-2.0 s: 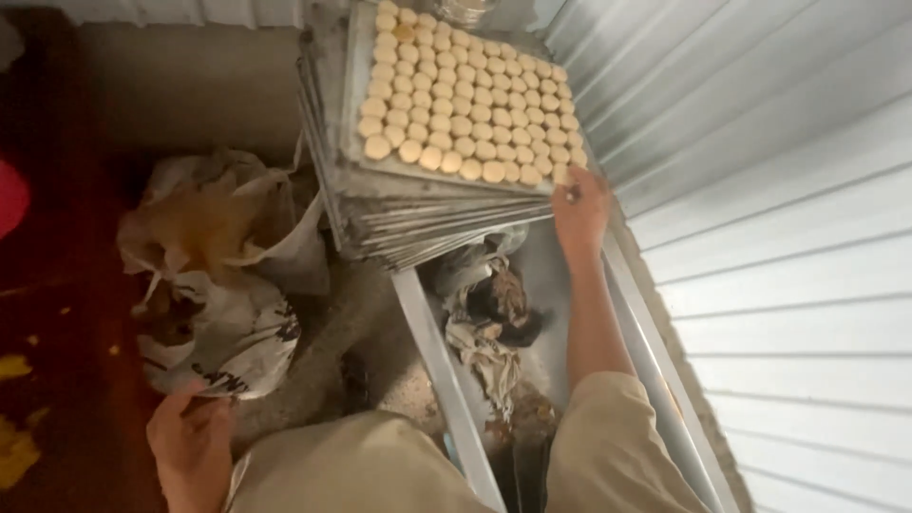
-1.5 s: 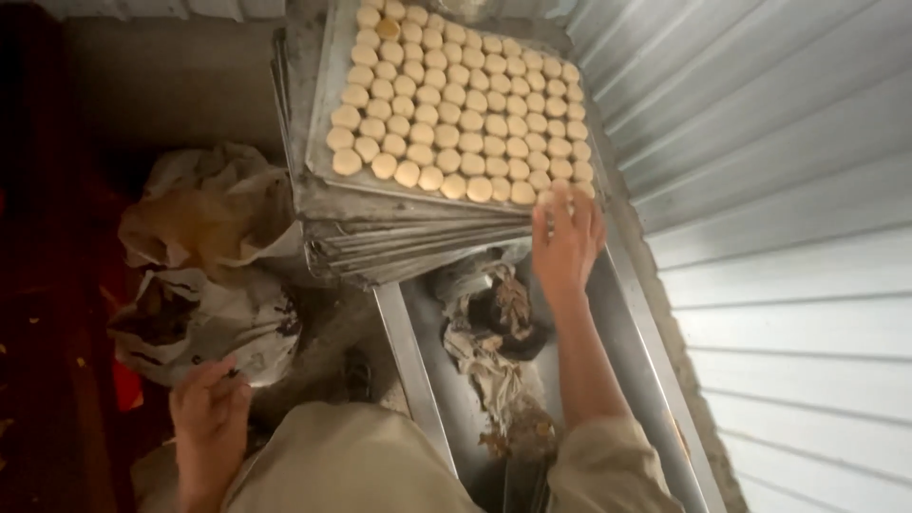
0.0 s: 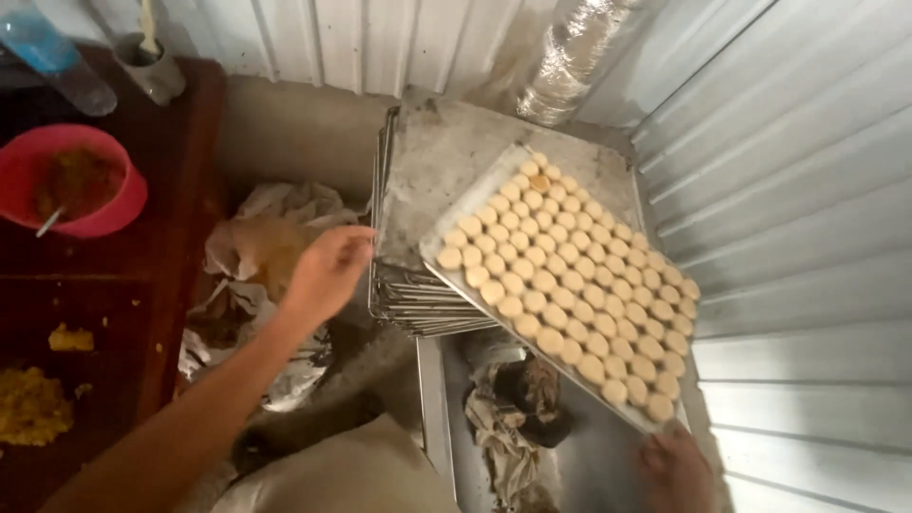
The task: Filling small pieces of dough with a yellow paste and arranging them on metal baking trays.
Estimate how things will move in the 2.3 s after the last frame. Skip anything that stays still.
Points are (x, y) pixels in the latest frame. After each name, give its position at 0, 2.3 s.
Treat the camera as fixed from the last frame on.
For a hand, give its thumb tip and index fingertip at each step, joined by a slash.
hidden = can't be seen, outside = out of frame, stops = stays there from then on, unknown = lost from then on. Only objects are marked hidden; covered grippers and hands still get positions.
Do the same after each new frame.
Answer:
metal tray of round dough balls: (567, 285) outside
right hand: (661, 432)/(655, 411) (81, 143)/outside

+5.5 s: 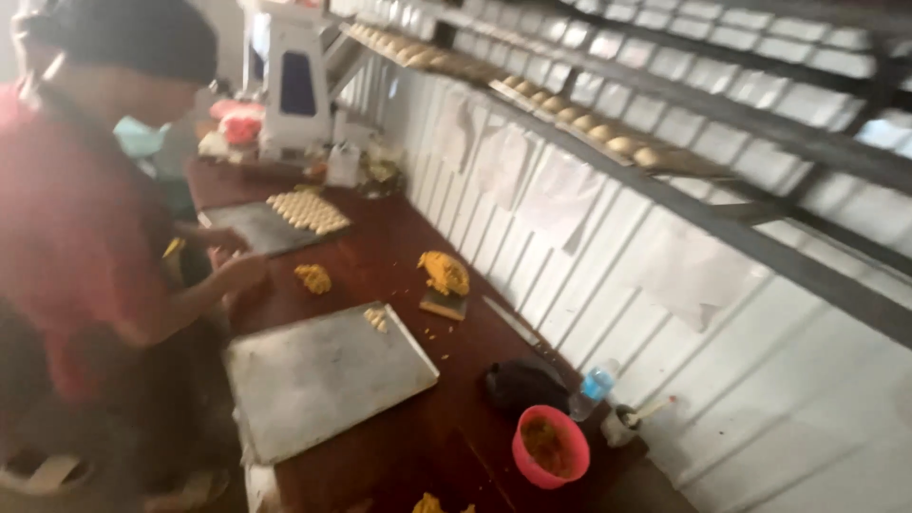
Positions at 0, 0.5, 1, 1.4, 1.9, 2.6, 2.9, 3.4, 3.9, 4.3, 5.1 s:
metal tray of cut dough pieces: hidden hidden hidden outside outside outside outside outside (372, 323) (363, 329) (375, 342)

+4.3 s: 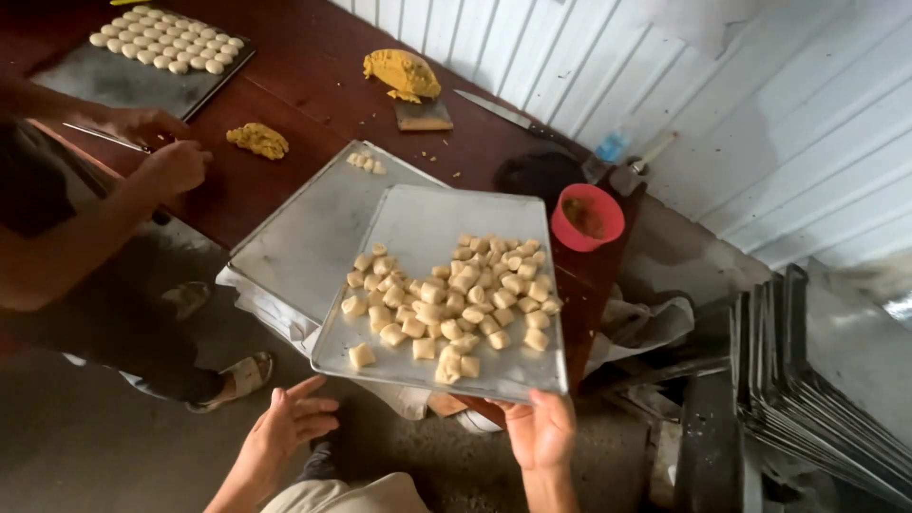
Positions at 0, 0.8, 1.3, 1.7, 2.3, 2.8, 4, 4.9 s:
metal tray of cut dough pieces: (449, 285) (440, 275) (435, 257) (418, 263) (432, 277) (434, 271) (381, 294) (362, 316)
small piece of dough: hidden hidden hidden hidden (387, 264) (318, 254) (267, 295) (440, 387)
left hand: (278, 389)/(318, 381) (292, 244)/(310, 242) (297, 265)/(311, 260) (413, 274)/(438, 256) (383, 260)/(390, 255) (318, 261)/(323, 247) (264, 301)/(271, 292) (442, 385)/(447, 381)
right hand: (534, 390)/(522, 352) (497, 425)/(509, 383) (493, 401)/(503, 359) (499, 382)/(495, 340) (527, 381)/(511, 346) (520, 371)/(509, 330) (395, 444)/(398, 424) (456, 476)/(452, 463)

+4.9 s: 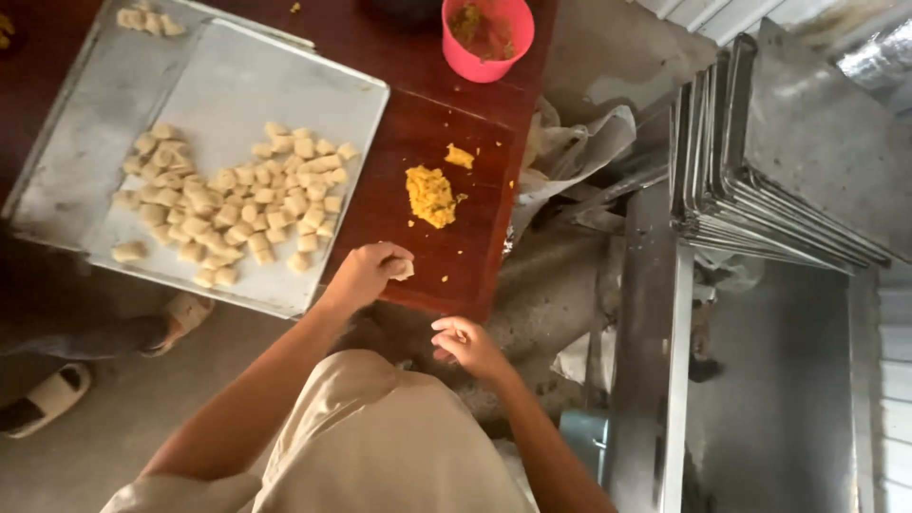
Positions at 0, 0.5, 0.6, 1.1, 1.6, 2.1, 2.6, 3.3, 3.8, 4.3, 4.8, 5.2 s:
small piece of dough: (400, 266) (425, 296) (430, 305) (438, 299) (446, 293) (454, 288) (466, 320) (463, 282) (507, 261) (534, 265) (548, 278) (529, 272)
small lump of yellow paste: (459, 155) (459, 155) (459, 155) (459, 155) (459, 155) (506, 177) (496, 198) (506, 270) (533, 265) (570, 262) (584, 274) hidden
left hand: (401, 264)/(407, 259) (430, 299)/(423, 288) (446, 319)/(431, 299) (453, 229)/(419, 195) (461, 252)/(446, 226) (456, 290)/(450, 286) (459, 315)/(461, 311) (456, 286)/(452, 277) (511, 272)/(504, 262) (521, 267)/(514, 261) (553, 293)/(540, 260) (532, 290)/(519, 271)
right hand: (441, 339)/(435, 329) (541, 328)/(529, 318) (543, 315)/(530, 305) (597, 268)/(584, 262) (520, 209)/(517, 195) (503, 192)/(506, 178) (493, 196)/(488, 190) (499, 266)/(481, 259) (520, 261)/(507, 253) (542, 256)/(533, 252) (546, 264)/(534, 264) (539, 281)/(524, 264)

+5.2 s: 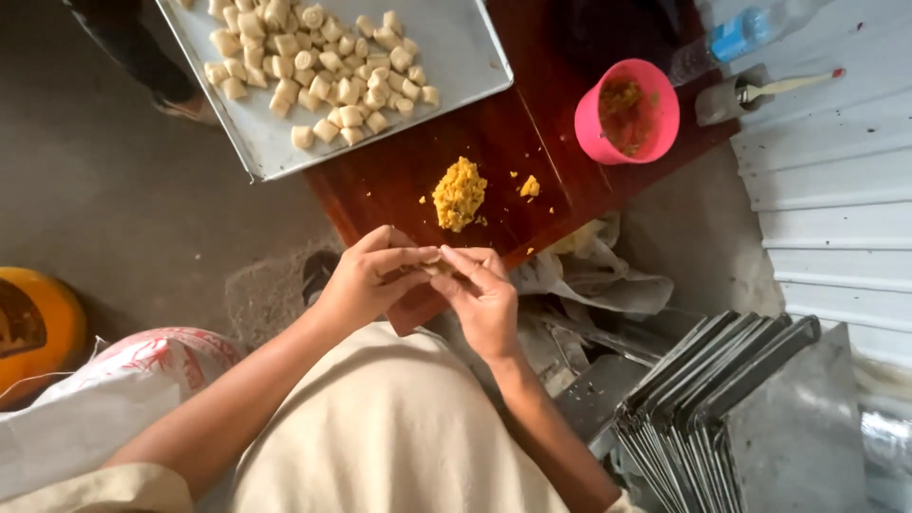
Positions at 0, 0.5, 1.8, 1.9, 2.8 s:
small piece of dough: (437, 264) hidden (401, 251) (399, 244) hidden
left hand: (425, 281)/(431, 255) (403, 266)/(417, 261) (396, 262)/(407, 239) (393, 257)/(400, 237) (340, 244)/(352, 216)
right hand: (436, 280)/(440, 253) (423, 267)/(430, 239) (440, 257)/(434, 250) (444, 253)/(438, 246) (391, 237)/(388, 222)

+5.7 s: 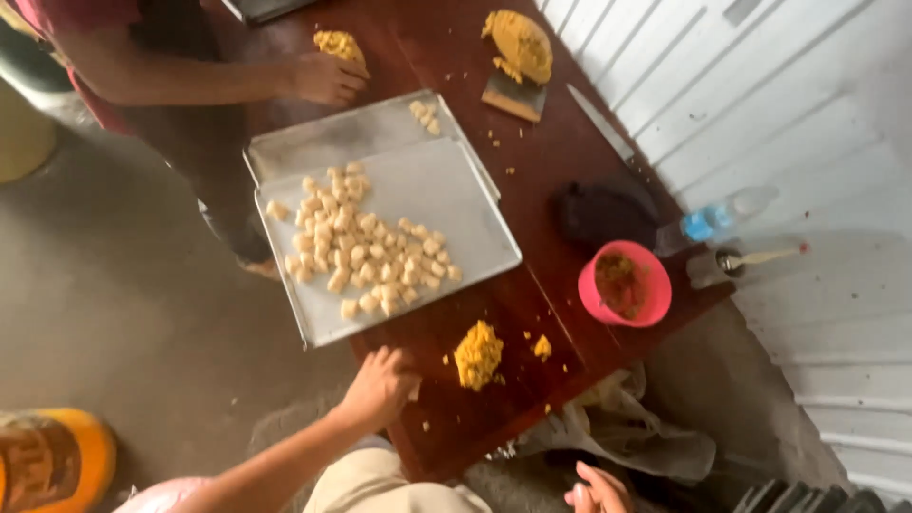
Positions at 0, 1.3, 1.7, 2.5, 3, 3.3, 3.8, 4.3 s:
small piece of dough: (410, 388) (396, 380) (397, 392) (440, 383) (445, 396) (450, 398) (453, 397) (417, 402)
small lump of yellow paste: (542, 346) (542, 346) (538, 352) (464, 409) (444, 404) (452, 406) (468, 426) hidden
left hand: (410, 396)/(421, 383) (402, 377)/(413, 344) (390, 389)/(398, 377) (432, 384)/(437, 369) (438, 404)/(447, 389) (441, 390)/(448, 382) (443, 421)/(452, 406) (411, 400)/(414, 388)
right hand: (584, 484)/(586, 470) (533, 351)/(546, 338) (526, 358)/(530, 346) (452, 398)/(458, 394) (455, 406)/(456, 395) (458, 410)/(461, 390) (462, 414)/(460, 392) (424, 416)/(426, 386)

